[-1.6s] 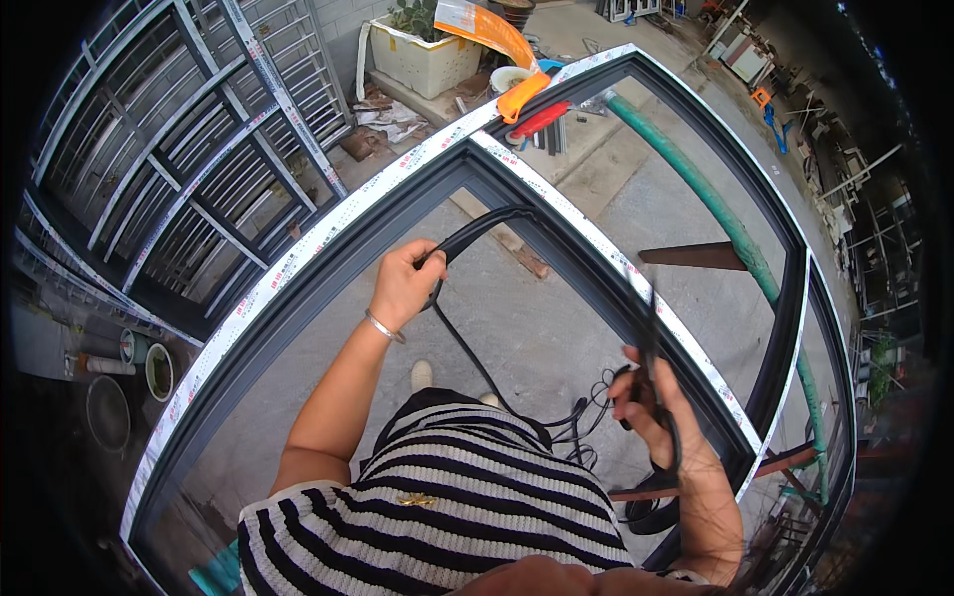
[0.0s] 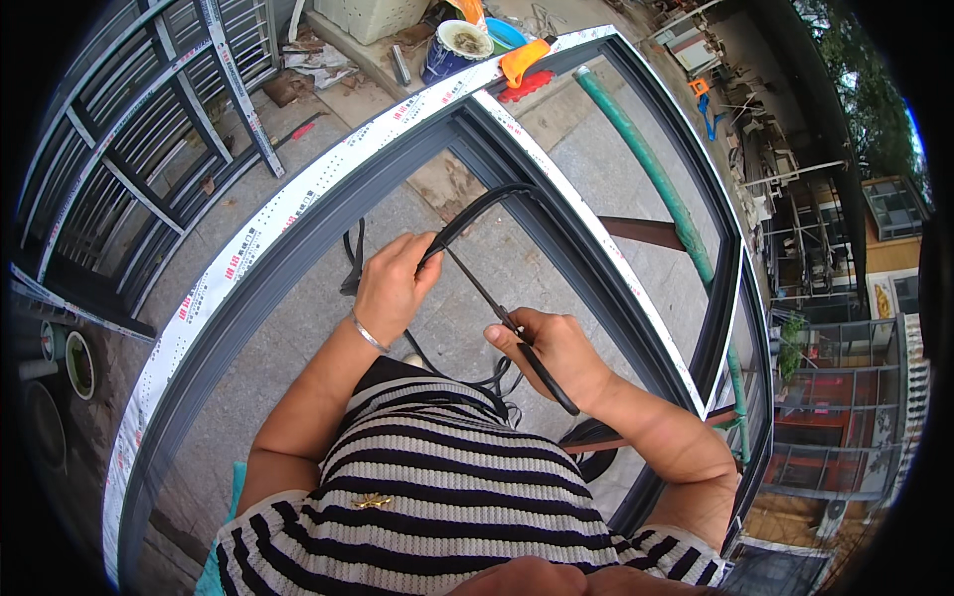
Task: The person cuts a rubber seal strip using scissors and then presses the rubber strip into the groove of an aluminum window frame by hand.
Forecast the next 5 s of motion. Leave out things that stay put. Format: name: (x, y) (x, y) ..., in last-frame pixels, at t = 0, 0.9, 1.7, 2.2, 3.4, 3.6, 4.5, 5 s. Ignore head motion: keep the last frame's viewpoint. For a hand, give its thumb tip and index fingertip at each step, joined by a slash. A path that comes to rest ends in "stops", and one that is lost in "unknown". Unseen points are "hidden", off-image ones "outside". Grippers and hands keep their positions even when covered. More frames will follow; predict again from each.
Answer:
large black-handled scissors: (510, 323) (508, 323) (573, 233) (538, 187) (529, 178) stops
black rubber seal strip: (446, 234) (435, 252) (435, 214) (428, 216) stops
left hand: (437, 259)/(435, 238) (432, 269)/(434, 250) (417, 239)/(429, 233) stops
right hand: (487, 331)/(510, 344) (495, 334)/(520, 337) (581, 256)/(590, 225) (558, 203)/(553, 170) (550, 200)/(551, 164) (548, 202)/(552, 166) (555, 207)/(559, 166) (548, 200)/(555, 164)

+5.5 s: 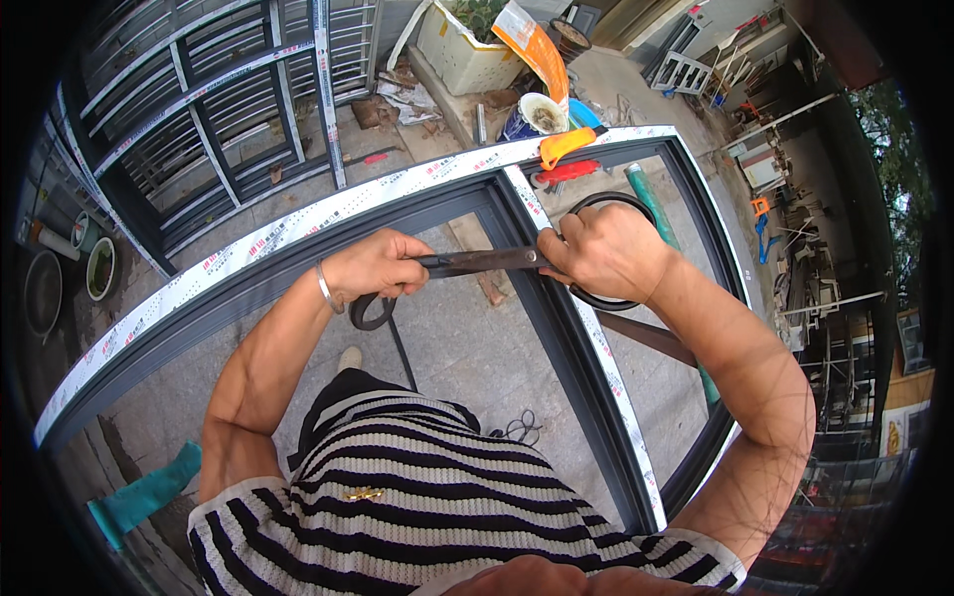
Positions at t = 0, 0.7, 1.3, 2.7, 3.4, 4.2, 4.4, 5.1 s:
large black-handled scissors: (534, 256) (554, 261) (553, 341) (486, 428) stops
black rubber seal strip: (437, 267) (441, 268) (448, 266) (460, 336) stops
left hand: (420, 280)/(435, 281) (428, 286)/(440, 288) (425, 270)/(425, 260) (468, 383)/(481, 349) stops
right hand: (552, 268)/(567, 246) (568, 276)/(587, 261) (548, 365)/(571, 351) (470, 447)/(499, 434) (464, 447)/(497, 435) (458, 444)/(487, 444) stops

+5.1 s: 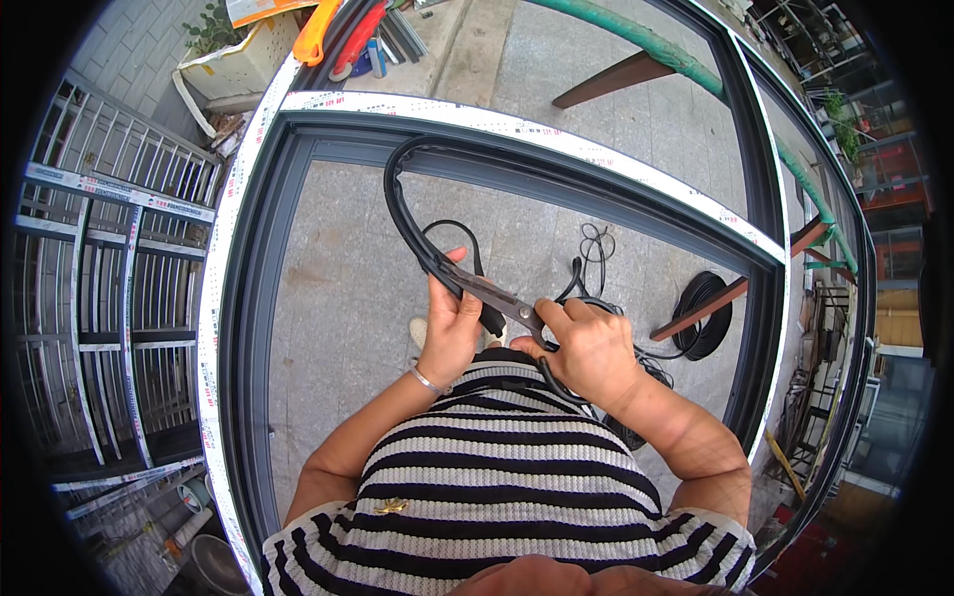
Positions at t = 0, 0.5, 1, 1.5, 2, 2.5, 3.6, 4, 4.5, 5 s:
large black-handled scissors: (526, 314) (527, 311) (538, 299) (513, 316) (514, 312) (515, 302) (528, 294) (527, 315) (520, 321) (519, 325)
black rubber seal strip: (428, 256) (429, 258) (429, 262) (418, 267) (423, 268) (412, 273) (412, 271) (428, 261) stops
left hand: (475, 288)/(461, 250) (473, 284)/(461, 253) (465, 288)/(461, 251) (444, 295)/(452, 271) (449, 295)/(458, 271) (419, 302)/(438, 287) (431, 301)/(444, 279) (460, 296)/(448, 256) (468, 291)/(445, 248) (471, 293)/(445, 248)
right hand: (516, 347)/(546, 319) (518, 343)/(555, 322) (527, 340)/(556, 306) (504, 355)/(529, 312) (508, 346)/(529, 312) (513, 332)/(532, 293) (509, 330)/(524, 309) (516, 356)/(539, 314) (508, 356)/(536, 319) (502, 363)/(529, 332)

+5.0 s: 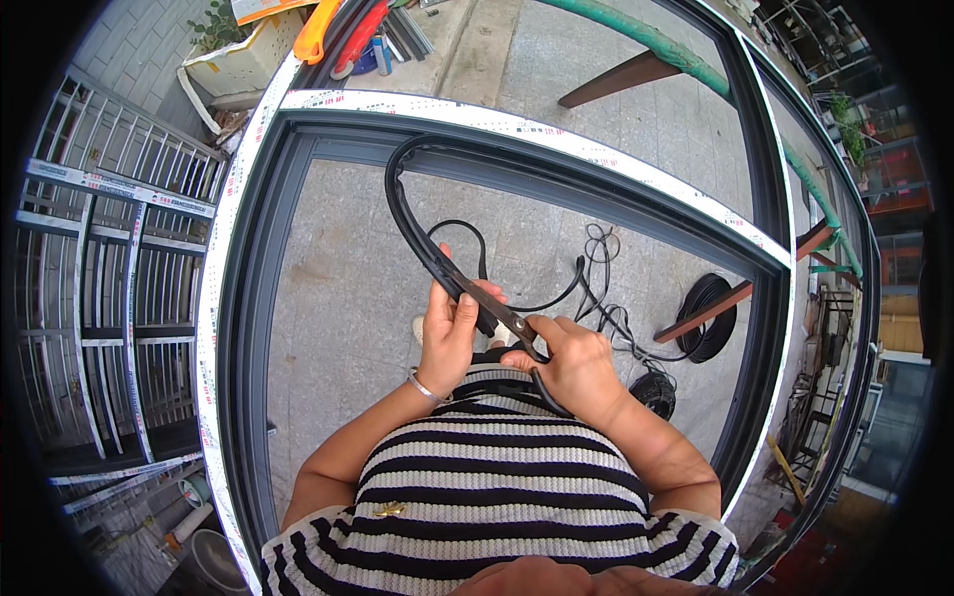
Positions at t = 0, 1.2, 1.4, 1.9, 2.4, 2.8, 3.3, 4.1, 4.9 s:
large black-handled scissors: (520, 326) (521, 320) (518, 317) (487, 237) (339, 187) (312, 180) (310, 174) (310, 177) (304, 184)
black rubber seal strip: (434, 261) (434, 263) (428, 263) (357, 248) (348, 244) (348, 248) stops
left hand: (472, 294)/(447, 248) (469, 292)/(447, 249) (459, 293)/(442, 252) (344, 283)/(372, 267) (330, 275)/(354, 241) (331, 274)/(355, 243) stops
right hand: (502, 364)/(530, 334) (505, 351)/(535, 322) (506, 351)/(534, 320) (537, 257)/(525, 207) (462, 165)/(413, 127) (447, 144)/(395, 114) (440, 138)/(399, 106) (446, 136)/(396, 106) (441, 144)/(391, 112)

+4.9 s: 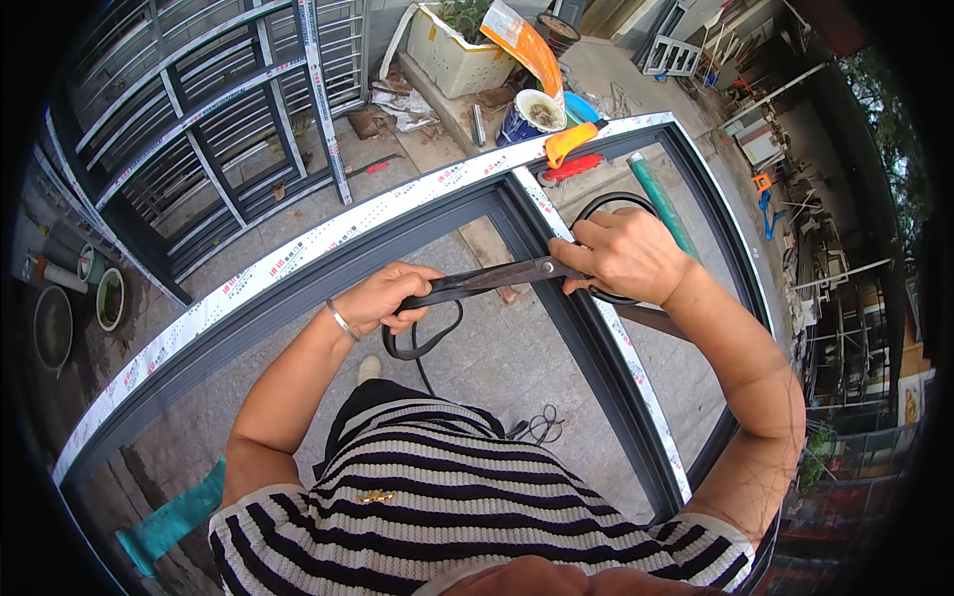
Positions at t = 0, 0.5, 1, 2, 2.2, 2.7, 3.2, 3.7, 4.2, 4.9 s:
large black-handled scissors: (550, 267) (548, 279) (556, 289) (709, 527) (699, 532) (686, 534) (699, 481) (704, 506) stops
black rubber seal strip: (444, 289) (444, 291) (452, 291) (443, 287) (448, 284) (428, 262) (403, 277) (422, 261) (442, 213) (471, 196)
left hand: (422, 290)/(453, 291) (421, 293)/(453, 292) (424, 302)/(452, 301) (406, 272)/(419, 270) (422, 307)/(436, 286) (396, 295)/(401, 281) (388, 310)/(390, 306) (394, 302)/(390, 288) (413, 252)/(412, 229) (441, 239)/(443, 215)
right hand: (573, 293)/(570, 251) (570, 308)/(571, 269) (563, 325)/(576, 280) (695, 539)/(705, 532) (688, 543)/(699, 536) (673, 534)/(687, 535) (691, 491)/(706, 488) (662, 383)/(679, 357) (491, 240)/(502, 234) (487, 245)/(499, 239)

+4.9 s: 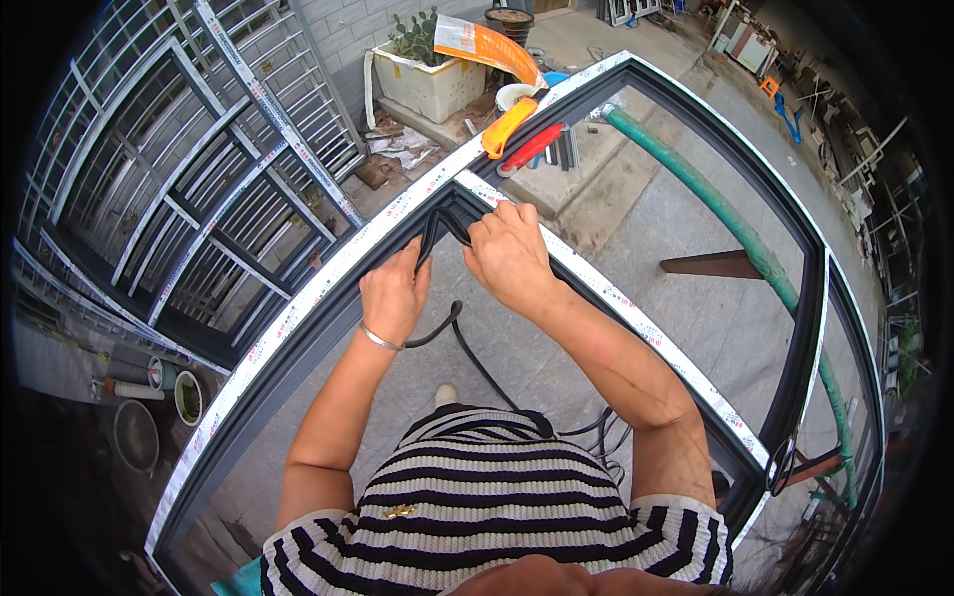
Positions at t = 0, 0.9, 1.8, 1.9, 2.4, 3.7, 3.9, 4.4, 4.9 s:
black rubber seal strip: (437, 215) (425, 227) (419, 255) (417, 256) (424, 237) (457, 202) stops
left hand: (425, 262)/(419, 240) (403, 282)/(396, 254) (384, 300)/(378, 283) (385, 300)/(378, 282) (400, 291)/(395, 263) (445, 239)/(433, 215) (446, 238)/(434, 215) (445, 239)/(439, 224) (445, 239)/(439, 227)
right hand: (469, 252)/(477, 243) (476, 258)/(477, 241) (474, 268)/(474, 252) (474, 269)/(474, 253) (472, 266)/(473, 247) (504, 257)/(508, 254) (501, 267)/(506, 265) stops

